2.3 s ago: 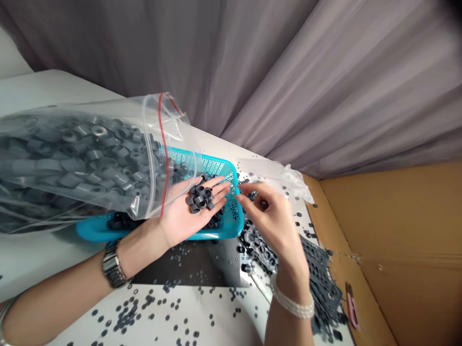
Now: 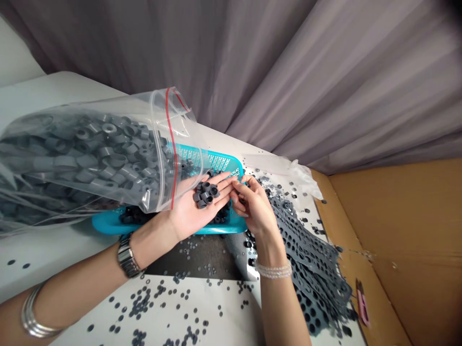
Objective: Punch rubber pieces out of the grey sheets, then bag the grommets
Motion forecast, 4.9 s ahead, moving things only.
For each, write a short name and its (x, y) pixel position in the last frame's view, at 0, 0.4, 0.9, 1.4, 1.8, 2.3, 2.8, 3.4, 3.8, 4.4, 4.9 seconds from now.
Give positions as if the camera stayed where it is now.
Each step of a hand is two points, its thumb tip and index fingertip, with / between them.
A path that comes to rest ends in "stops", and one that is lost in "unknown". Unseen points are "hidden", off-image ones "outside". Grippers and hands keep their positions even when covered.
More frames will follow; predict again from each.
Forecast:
left hand: (210, 176)/(226, 172) (207, 169)/(221, 164) (209, 170)/(225, 167) stops
right hand: (237, 182)/(243, 182) (220, 191)/(221, 188) (230, 188)/(230, 185) (243, 174)/(242, 187) (256, 179)/(250, 183) (224, 187)/(223, 188) (230, 190)/(227, 187) (236, 183)/(239, 189) (251, 178)/(248, 186) (224, 188)/(221, 184) (222, 195)/(213, 187)

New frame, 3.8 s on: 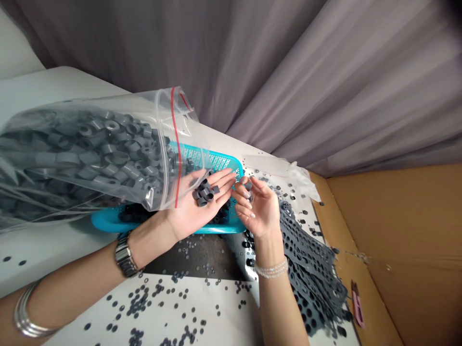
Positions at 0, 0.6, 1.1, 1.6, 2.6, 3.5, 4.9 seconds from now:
left hand: (210, 170)/(227, 168) (209, 169)/(227, 166) (208, 170)/(226, 167) (208, 170)/(229, 168) (208, 173)/(224, 167) (211, 172)/(228, 168) (199, 180)/(212, 165)
right hand: (252, 178)/(249, 186) (225, 188)/(222, 183) (223, 194)/(214, 186) (233, 188)/(228, 184) (214, 204)/(213, 203) (246, 183)/(252, 192) (232, 193)/(233, 193)

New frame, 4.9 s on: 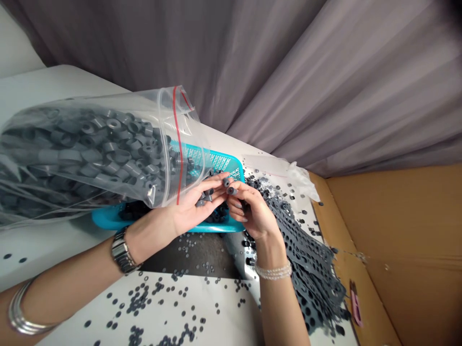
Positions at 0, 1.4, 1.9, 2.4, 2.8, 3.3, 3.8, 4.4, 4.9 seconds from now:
right hand: (232, 192)/(234, 192) (216, 189)/(217, 192) (233, 131)/(228, 134) (258, 113)/(227, 118) (229, 191)/(224, 190) (222, 191)/(217, 182) (240, 183)/(234, 179) (229, 187)/(224, 187) (227, 184)/(224, 194)

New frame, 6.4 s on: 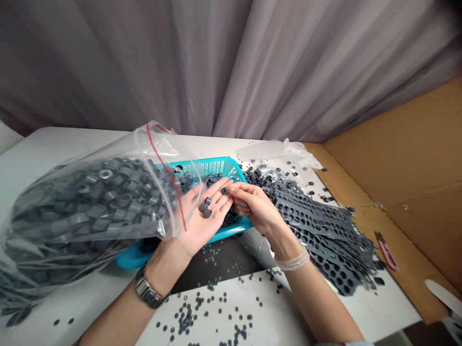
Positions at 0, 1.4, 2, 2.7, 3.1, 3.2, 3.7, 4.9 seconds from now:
handful of grey rubber grommets: (206, 207) (209, 208) (217, 204) (216, 205) (216, 204) (216, 204) (214, 205) (221, 200)
left hand: (207, 183)/(226, 179) (209, 184)/(225, 177) (218, 187)/(228, 176) (218, 188)/(227, 179) (218, 189)/(228, 179) (219, 189)/(227, 179) (212, 185)/(227, 178) (212, 190)/(227, 182)
right hand: (229, 188)/(229, 195) (216, 204)/(212, 200) (232, 190)/(236, 192) (250, 177)/(254, 184) (249, 178)/(245, 186) (236, 186)/(233, 185) (246, 178)/(251, 190) (228, 191)/(222, 193)

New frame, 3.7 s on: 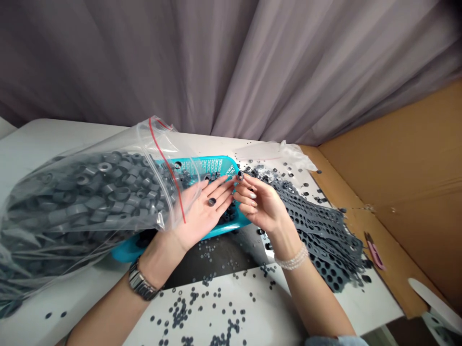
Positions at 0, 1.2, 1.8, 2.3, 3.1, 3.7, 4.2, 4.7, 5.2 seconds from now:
handful of grey rubber grommets: hidden hidden hidden hidden hidden (213, 183) (226, 181) (215, 199) (216, 199)
left hand: (210, 182)/(225, 176) (210, 187)/(225, 180) (212, 186)/(228, 185) (211, 189)/(225, 182) (213, 195)/(219, 186) (246, 225)/(250, 222) (206, 187)/(207, 181) (211, 188)/(215, 184) (216, 186)/(217, 182)
right hand: (243, 176)/(248, 187) (226, 188)/(219, 190) (244, 175)/(248, 186) (196, 117)/(164, 125) (333, 196)/(323, 196) (209, 190)/(208, 183) (229, 178)/(226, 175) (231, 198)/(219, 187) (242, 193)/(228, 191)

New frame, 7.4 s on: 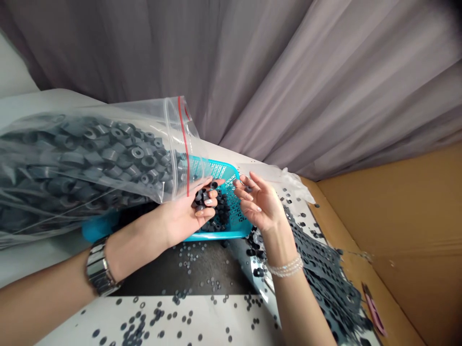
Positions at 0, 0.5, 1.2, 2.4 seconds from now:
handful of grey rubber grommets: (203, 197) (204, 205) (201, 204) (190, 203)
left hand: (214, 181)/(221, 182) (223, 184)/(222, 180) (212, 185)/(219, 186) (203, 183)/(208, 184)
right hand: (250, 171)/(244, 178) (222, 184)/(222, 189) (237, 181)/(237, 186) (220, 185)/(216, 186)

